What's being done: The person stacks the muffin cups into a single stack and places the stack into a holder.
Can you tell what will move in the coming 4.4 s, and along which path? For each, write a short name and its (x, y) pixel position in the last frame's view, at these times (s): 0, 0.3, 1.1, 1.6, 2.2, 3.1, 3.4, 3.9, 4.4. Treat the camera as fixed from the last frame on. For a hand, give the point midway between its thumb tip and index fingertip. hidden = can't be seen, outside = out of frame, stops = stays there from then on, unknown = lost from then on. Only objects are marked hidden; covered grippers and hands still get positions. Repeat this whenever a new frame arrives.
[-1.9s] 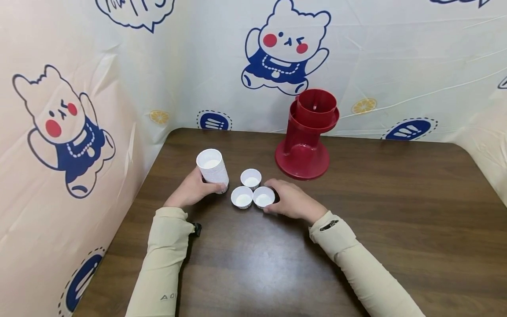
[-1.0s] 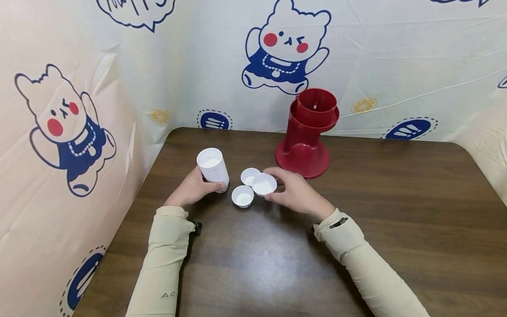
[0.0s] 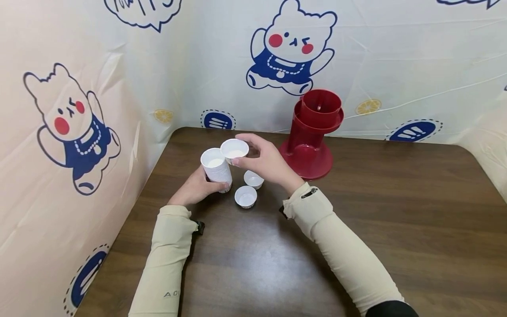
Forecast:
white muffin cup: (234, 151) (228, 149) (211, 151) (213, 158) hidden hidden hidden hidden hidden
white muffin cup: (253, 180) (253, 180) (253, 180) (253, 180) (253, 180) (255, 179) (258, 177) (260, 165) (245, 146)
right hand: (227, 148) (221, 147) (204, 149) (205, 156) (232, 160) (245, 178) (248, 177) (248, 164) (234, 145)

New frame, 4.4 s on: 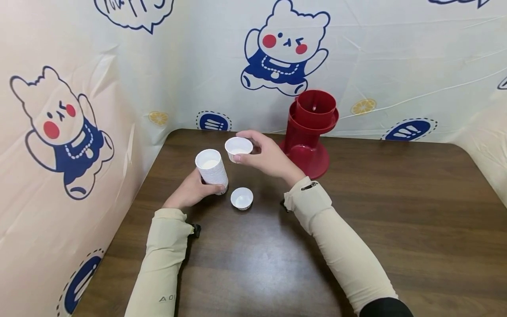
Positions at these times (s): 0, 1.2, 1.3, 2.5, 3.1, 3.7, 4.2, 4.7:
white muffin cup: (238, 148) (209, 149) (207, 149) hidden hidden hidden hidden hidden
white muffin cup: (242, 199) (242, 199) (242, 199) (242, 199) (242, 199) (242, 195) (241, 170) (228, 147)
right hand: (228, 147) (198, 148) (196, 149) (213, 171) (234, 196) (233, 196) (232, 171) (219, 147)

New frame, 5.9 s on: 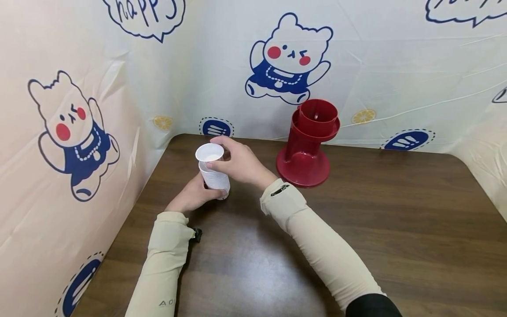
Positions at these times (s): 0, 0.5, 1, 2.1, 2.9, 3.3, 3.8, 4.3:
tall stack of white muffin cups: (215, 177) (214, 175) (214, 175) (232, 159) (298, 75) (327, 70) (325, 92) (322, 99)
left hand: (213, 181) (213, 180) (214, 180) (222, 164) (285, 84) (312, 75) (310, 95) (308, 101)
right hand: (201, 154) (203, 163) (203, 163) (226, 158) (289, 76) (317, 69) (315, 96) (313, 102)

